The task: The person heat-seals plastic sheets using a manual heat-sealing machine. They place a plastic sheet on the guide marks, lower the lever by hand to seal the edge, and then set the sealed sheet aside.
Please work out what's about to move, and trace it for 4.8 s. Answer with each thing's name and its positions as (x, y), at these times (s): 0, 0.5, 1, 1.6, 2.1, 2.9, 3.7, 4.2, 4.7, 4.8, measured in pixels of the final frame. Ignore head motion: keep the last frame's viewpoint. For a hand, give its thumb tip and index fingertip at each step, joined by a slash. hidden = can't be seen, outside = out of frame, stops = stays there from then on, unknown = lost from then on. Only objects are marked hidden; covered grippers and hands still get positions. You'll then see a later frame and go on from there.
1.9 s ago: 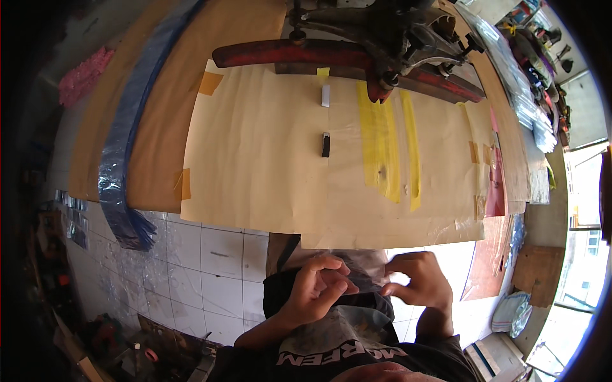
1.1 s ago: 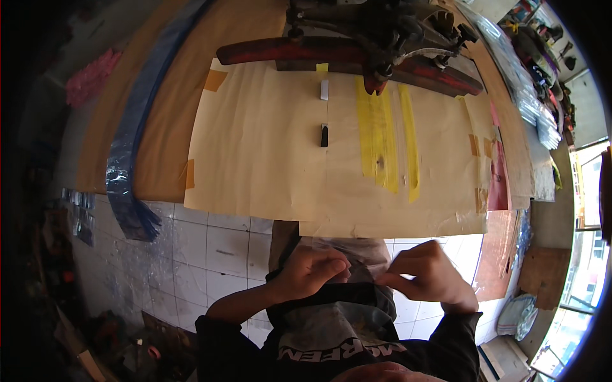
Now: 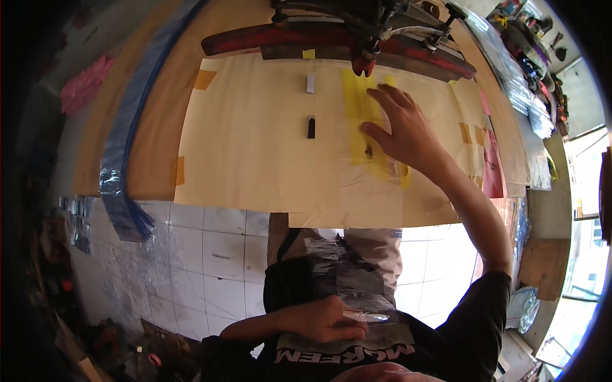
long clear plastic sheet: (352, 220) (353, 206) (353, 202) (348, 187) (347, 184) (348, 186) (346, 191) (347, 190) (348, 196) (347, 196)
left hand: (358, 334)/(360, 333) (361, 313)/(365, 314) (360, 307)/(365, 309) (354, 282)/(368, 269) (354, 280)/(366, 272) (350, 280)/(363, 272) (339, 270)/(350, 267) stops
right hand: (371, 117)/(373, 93) (334, 128)/(342, 90) (342, 168)/(354, 121) (325, 120)/(338, 83) (325, 118)/(337, 82) (330, 132)/(339, 93) stops

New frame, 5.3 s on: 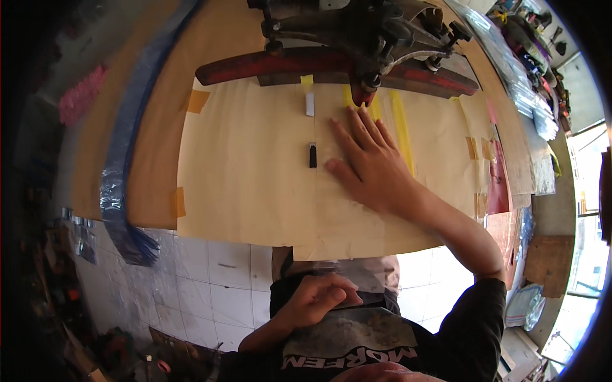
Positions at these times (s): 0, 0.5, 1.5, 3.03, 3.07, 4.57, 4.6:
long clear plastic sheet: (351, 218) (355, 227) (353, 266) (382, 280) (382, 280) (376, 293) (382, 292)
left hand: (343, 291)/(355, 289) (342, 288)/(354, 285) (341, 288)/(352, 285) (357, 343)/(358, 341) (357, 342)/(357, 340) (360, 335)/(376, 329) (357, 335)/(378, 332)

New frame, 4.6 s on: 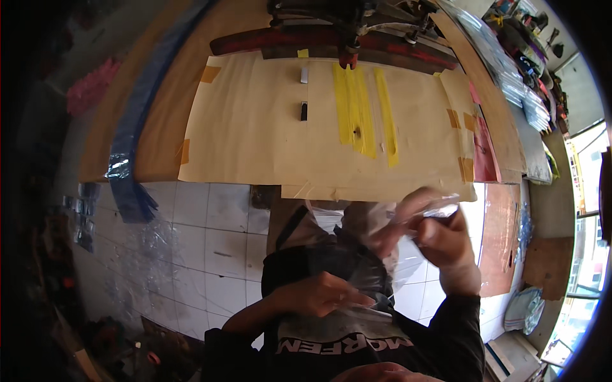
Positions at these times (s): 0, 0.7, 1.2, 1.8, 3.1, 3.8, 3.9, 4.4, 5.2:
long clear plastic sheet: (368, 239) (349, 204) (348, 197) (343, 198) (340, 177) (338, 175) (341, 177) (336, 177) (341, 192)
left hand: (346, 302)/(368, 297) (346, 303)/(371, 292) (348, 296)/(369, 283) (344, 298)/(367, 286) (336, 247)/(353, 228) (337, 250)/(353, 229) (337, 249)/(353, 229) (335, 247)/(351, 230) (332, 251)/(346, 236)
right hand: (420, 228)/(387, 214) (372, 118)/(395, 86) (351, 147)/(360, 113) (348, 183)/(363, 137) unknown

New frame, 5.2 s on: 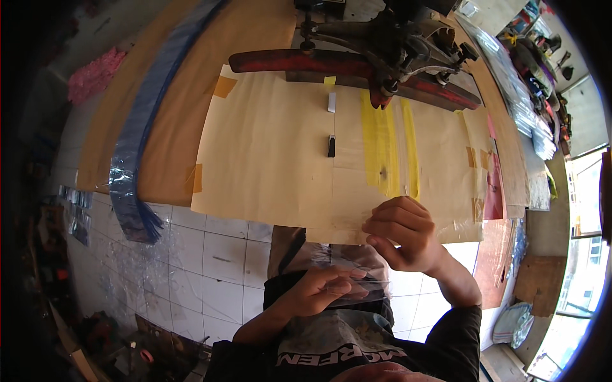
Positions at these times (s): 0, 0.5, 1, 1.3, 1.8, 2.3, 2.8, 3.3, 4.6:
long clear plastic sheet: (363, 234) (364, 227) (365, 227) (370, 233) (368, 226) (367, 223) (364, 218) (362, 218) (362, 210)
left hand: (348, 286)/(363, 272) (348, 284)/(362, 272) (377, 294)/(391, 282) (356, 337)/(372, 331) (361, 324)/(380, 317) (359, 312)/(378, 301) (366, 311)/(387, 290) (358, 290)/(375, 263) (356, 277)/(371, 248)
right hand: (370, 236)/(372, 226) (361, 192)/(365, 147) (358, 190)/(357, 151) (384, 146)/(386, 117) (358, 183)/(363, 144) (354, 207)/(368, 160) (350, 162)/(364, 121) unknown

